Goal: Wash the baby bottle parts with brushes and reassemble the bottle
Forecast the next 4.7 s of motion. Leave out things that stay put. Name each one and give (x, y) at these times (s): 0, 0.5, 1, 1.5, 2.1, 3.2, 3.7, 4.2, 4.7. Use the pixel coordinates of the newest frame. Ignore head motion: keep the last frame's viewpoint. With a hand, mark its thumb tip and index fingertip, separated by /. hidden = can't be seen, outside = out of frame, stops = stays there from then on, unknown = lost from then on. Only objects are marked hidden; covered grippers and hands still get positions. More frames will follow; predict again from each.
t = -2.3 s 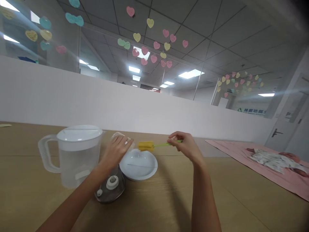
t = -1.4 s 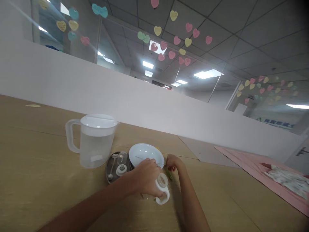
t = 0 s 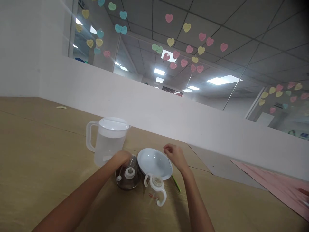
thin wire straw brush: hidden (178, 135) (191, 136) (182, 135) (175, 135) hidden hidden (212, 144) (164, 156)
clear bottle straw with round top and white weight: (120, 173) (134, 155) (161, 151) (161, 150) (165, 147) (164, 144) (165, 145) (164, 151) (155, 150)
left hand: (126, 167)/(125, 165) (134, 154)/(136, 155) (161, 152)/(162, 151) (162, 149)/(163, 150) (166, 147)/(168, 146) (163, 144)/(165, 140) (165, 146)/(166, 145) (168, 151)/(170, 152) (159, 147)/(161, 147)
right hand: (166, 150)/(163, 150) (178, 141)/(178, 137) (185, 138)/(178, 136) (179, 139)/(172, 139) (171, 142)/(165, 141) (170, 141)/(164, 141) (169, 142)/(164, 141) (242, 143)/(229, 143) (172, 148)/(172, 149)

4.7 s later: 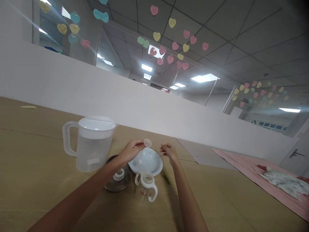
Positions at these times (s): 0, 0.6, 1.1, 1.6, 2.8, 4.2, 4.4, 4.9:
thin wire straw brush: (154, 153) hidden hidden (144, 164) (144, 164) hidden hidden hidden
clear bottle straw with round top and white weight: (145, 148) (146, 148) (151, 151) (152, 163) (151, 158) hidden hidden hidden
white screw collar with nipple: (119, 174) (119, 174) (119, 174) (119, 174) (120, 169) (153, 146) (154, 145) (153, 149)
left hand: (149, 145)/(151, 145) (148, 144)/(149, 144) (143, 156)/(144, 156) unknown
right hand: (161, 145)/(161, 146) (146, 146)/(145, 144) (151, 148)/(150, 148) (156, 165)/(153, 164) (150, 154)/(149, 154) (146, 153)/(146, 143) (146, 153)/(147, 143) (147, 150)/(150, 148)

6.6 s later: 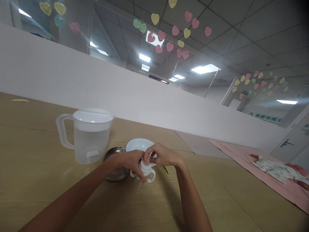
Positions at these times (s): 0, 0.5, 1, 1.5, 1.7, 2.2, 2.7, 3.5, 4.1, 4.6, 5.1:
clear dome bottle cap: hidden hidden hidden hidden hidden (121, 155) (129, 155) (147, 155) (146, 157) stops
right hand: (152, 160)/(145, 164) (144, 161)/(148, 163) (148, 162)/(145, 160) (146, 159)/(143, 153) (144, 160)/(144, 154) (142, 163)/(143, 156) (141, 161)/(144, 150) (147, 169)/(145, 145) (149, 172)/(143, 156) (150, 174)/(142, 148) (150, 172)/(146, 154)

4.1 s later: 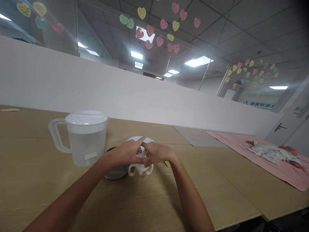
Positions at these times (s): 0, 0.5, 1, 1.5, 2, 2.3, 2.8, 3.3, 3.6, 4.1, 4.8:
clear dome bottle cap: (142, 153) (145, 156) (145, 154) (145, 153) (146, 151) (154, 142) (147, 151) hidden hidden hidden hidden
left hand: (147, 163)/(148, 142) (133, 161)/(137, 137) (143, 175)/(152, 146) (140, 174)/(149, 151) (139, 174)/(148, 150) (136, 173)/(141, 160) (135, 175)/(142, 159) (138, 177)/(144, 159) (137, 177)/(147, 159) (139, 178)/(144, 165) (141, 177)/(147, 163)
right hand: (146, 168)/(140, 153) (147, 169)/(138, 145) (147, 167)/(142, 151) (144, 166)/(142, 156) (146, 161)/(145, 150) (156, 148)/(155, 139) (147, 155)/(147, 153) (134, 164)/(138, 159) (144, 169)/(137, 159) (146, 155)/(142, 159) (149, 150)/(142, 154)

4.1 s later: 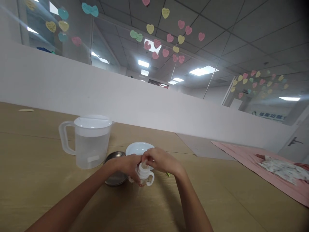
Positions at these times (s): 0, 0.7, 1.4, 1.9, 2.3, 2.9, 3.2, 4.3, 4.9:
clear bottle straw with round top and white weight: hidden hidden (143, 148) (142, 154) (142, 157) stops
white screw collar with nipple: (144, 168) (145, 164) (154, 140) (165, 135) (156, 138) (146, 141) (147, 141) (137, 159) (136, 160)
left hand: (140, 186)/(146, 172) (142, 185)/(148, 171) (148, 144)/(149, 146) (141, 153)/(139, 158) (144, 151)/(146, 145) (154, 146)/(154, 135) (153, 147)/(152, 131) (139, 161)/(139, 155) (123, 128)/(121, 123)
right hand: (148, 162)/(145, 166) (151, 157)/(144, 160) (164, 139)/(158, 137) (174, 133)/(171, 131) (164, 137)/(161, 134) (150, 138)/(149, 136) (148, 140)/(145, 135) (151, 162)/(152, 158) (155, 148)/(156, 151)

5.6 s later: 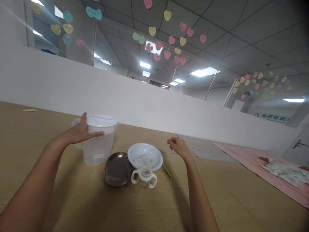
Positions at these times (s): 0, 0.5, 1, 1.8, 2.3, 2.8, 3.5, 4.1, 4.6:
translucent plastic pitcher with white lid: (100, 141) (112, 137) (121, 135) (123, 133) (124, 132) (125, 131) (123, 138) (126, 142) (126, 140)
right hand: (169, 140)/(169, 146) (170, 142)/(169, 146) (173, 143)/(167, 143) (171, 147)/(165, 144) stops

